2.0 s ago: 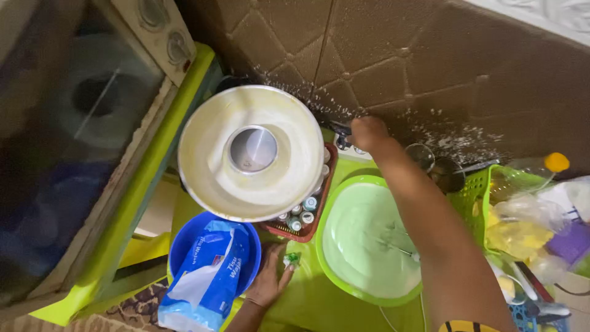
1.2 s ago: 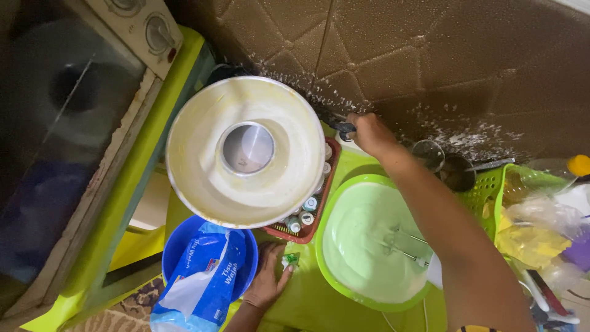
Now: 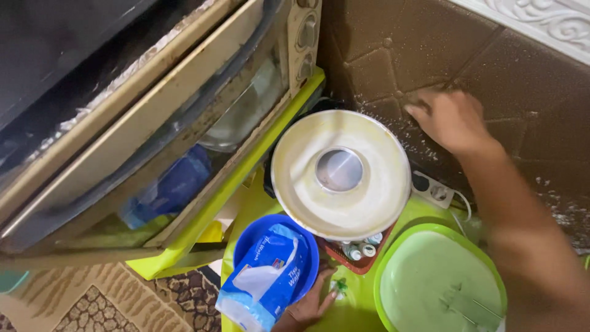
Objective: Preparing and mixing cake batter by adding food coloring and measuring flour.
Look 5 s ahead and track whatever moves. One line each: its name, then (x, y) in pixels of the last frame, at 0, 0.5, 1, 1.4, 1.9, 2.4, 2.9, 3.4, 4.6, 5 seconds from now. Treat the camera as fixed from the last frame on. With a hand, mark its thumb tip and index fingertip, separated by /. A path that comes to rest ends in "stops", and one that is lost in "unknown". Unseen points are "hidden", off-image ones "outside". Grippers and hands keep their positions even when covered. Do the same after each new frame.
round oven timer knob: (306, 69) (306, 69) (300, 60) stops
left hand: (334, 294)/(333, 270) (332, 295)/(329, 278) (332, 297)/(329, 282) (332, 296)/(328, 282) (331, 298)/(328, 281) (332, 296)/(327, 278) (332, 292)/(328, 274) (332, 283)/(326, 266) (346, 330)/(342, 285) (331, 308)/(321, 272)
right hand: (412, 110)/(419, 104) (310, 70)/(323, 67) (305, 64)/(307, 62) (307, 61)/(309, 66) (306, 59)/(309, 73) (306, 58)/(308, 69) (311, 66)/(316, 70) (414, 254)/(397, 232) outside/(342, 302) outside/(331, 326)

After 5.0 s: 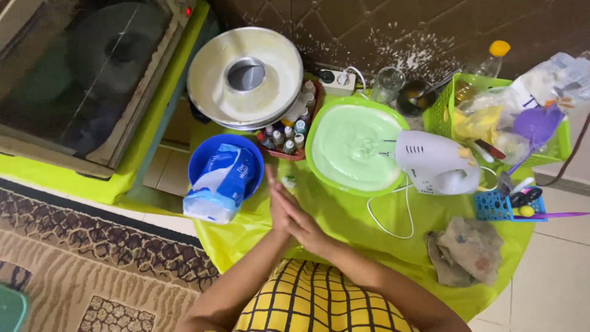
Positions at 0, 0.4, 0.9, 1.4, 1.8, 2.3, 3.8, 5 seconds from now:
wide green flip-top coloring bottle: (300, 128) (300, 128) (300, 128) (303, 117) (322, 124) (341, 133) (337, 125) (341, 121)
left hand: (282, 184)/(270, 166) (293, 176)/(295, 166) (286, 164)/(287, 161) (290, 167)/(291, 159) (315, 142)/(298, 112) (343, 154)/(341, 131) (328, 143)/(337, 116) (327, 136)/(339, 112)
right hand: (284, 215)/(277, 185) (311, 192)/(306, 173) (317, 121)/(317, 118) (305, 124)/(318, 113) (337, 124)/(344, 117) (362, 134)/(359, 122) (362, 126)/(357, 129) (363, 124)/(359, 127)

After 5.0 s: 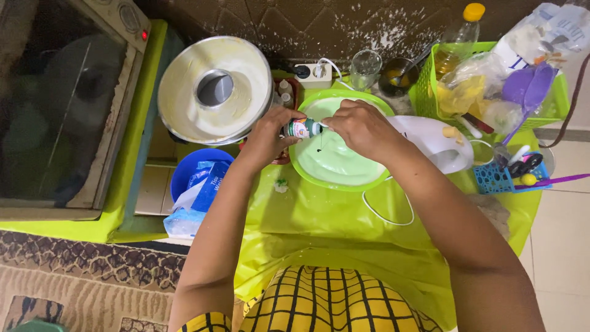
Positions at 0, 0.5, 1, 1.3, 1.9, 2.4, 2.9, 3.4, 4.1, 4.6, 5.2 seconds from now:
wide green flip-top coloring bottle: (303, 128) (302, 128) (301, 128) (303, 128) (302, 131) (303, 135) (278, 135) (264, 153) (283, 153) (275, 149) (291, 161)
crumpled green-stained tissue: (281, 185) (281, 185) (281, 185) (281, 185) (281, 185) (281, 185) (281, 185) (283, 168) (287, 137) (283, 149) (301, 145)
left hand: (298, 143)/(304, 117) (296, 142)/(302, 117) (295, 142)/(302, 118) (300, 144)/(303, 118) (303, 146)/(302, 128) (305, 147)/(303, 129) (276, 142)/(278, 126) (255, 158)/(267, 142) (292, 166)/(277, 141) (280, 158)/(265, 136) (291, 172)/(286, 147)
right hand: (330, 125)/(327, 128) (329, 126)/(326, 129) (330, 126)/(327, 129) (331, 123)/(327, 127) (329, 122)/(325, 122) (334, 123)/(314, 122) (308, 172)/(302, 168) (279, 191)/(280, 186) (300, 142)/(295, 135) (296, 150)/(293, 141) (311, 142)/(307, 138)

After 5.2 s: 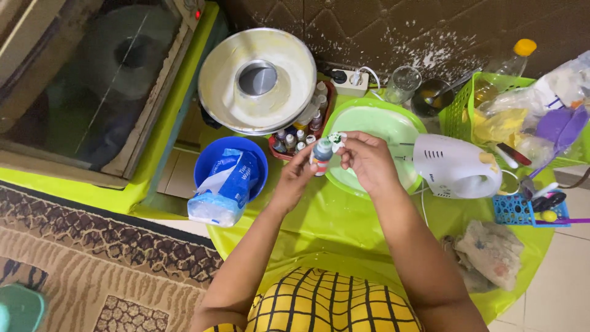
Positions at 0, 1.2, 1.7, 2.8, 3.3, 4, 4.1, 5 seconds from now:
wide green flip-top coloring bottle: (320, 157) (300, 156) (310, 129) stops
slim green coloring dropper bottle: hidden hidden hidden (296, 149) (310, 145) (287, 153) (286, 154) (303, 169)
small white bottle cap: hidden hidden hidden hidden (319, 133) (294, 137) (293, 137) (314, 161)
crumpled green-stained tissue: (337, 141) (293, 203) (293, 203) (293, 203) (293, 203) (306, 194) (308, 192) (302, 200)
left hand: (319, 167)/(316, 143) (304, 169)/(294, 146) (315, 144)/(300, 121) (292, 169)/(284, 152) (307, 160)/(295, 138) (295, 166)/(284, 147) (296, 165)/(280, 146) (313, 182)/(302, 161)
right hand: (343, 141)/(340, 136) (318, 152)/(318, 129) (310, 141)/(307, 121) (304, 154)/(307, 152) (323, 140)/(323, 132) (299, 202)/(293, 200) (304, 198)/(305, 186) (321, 160)/(334, 163)

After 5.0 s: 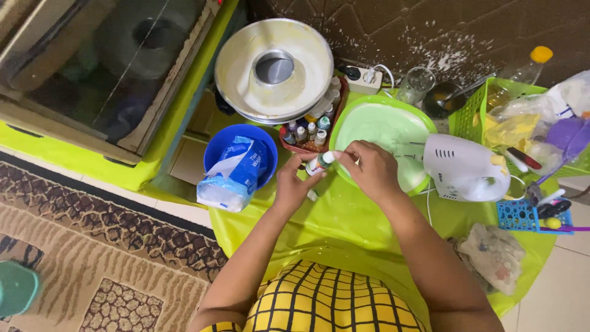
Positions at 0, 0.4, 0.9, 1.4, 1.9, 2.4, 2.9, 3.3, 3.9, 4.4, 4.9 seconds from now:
slim green coloring dropper bottle: (317, 164) (331, 163) (342, 163) (344, 159) (344, 156) (344, 160) (342, 146) (355, 136) (361, 137) stops
small white bottle cap: (329, 157) (349, 153) (358, 156) (360, 152) (363, 152) (363, 154) (392, 143) stops
left hand: (327, 178)/(316, 156) (337, 174)/(334, 154) (344, 178)/(344, 154) (348, 171)/(350, 147) (346, 169)/(349, 147) (344, 174)/(347, 157) (335, 158)/(343, 139) (351, 130)/(351, 129) (361, 129)/(355, 132) (362, 127)/(355, 131) (360, 132)/(356, 136)
right hand: (337, 156)/(349, 160) (340, 153)/(355, 163) (366, 155)/(367, 145) (364, 156)/(366, 155) (365, 159)/(365, 150) (365, 163)/(363, 150) (387, 151)/(391, 136) stops

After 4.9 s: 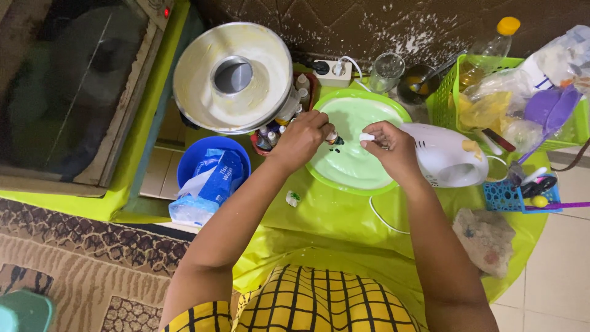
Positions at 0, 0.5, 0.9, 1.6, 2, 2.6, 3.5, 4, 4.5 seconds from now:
slim green coloring dropper bottle: (333, 137) (332, 137) (330, 134) (330, 134) (328, 136) (325, 141) (296, 159) (284, 155) (288, 157)
small white bottle cap: (367, 136) (366, 136) (364, 136) (364, 137) (364, 136) (353, 133) (312, 138) (291, 140) (290, 137)
left hand: (330, 130)/(326, 135) (327, 130)/(325, 134) (326, 127)/(322, 131) (326, 127)/(323, 130) (321, 134)/(321, 132) (325, 152)/(326, 137) (300, 167)/(299, 151) (287, 160)/(285, 148) (282, 158)/(290, 155)
right hand: (363, 146)/(366, 132) (362, 146)/(365, 133) (361, 146)/(364, 133) (360, 146)/(363, 134) (361, 146)/(363, 133) (355, 134)/(353, 129) (295, 144)/(320, 146) (290, 146)/(296, 141) (286, 135)/(297, 137)

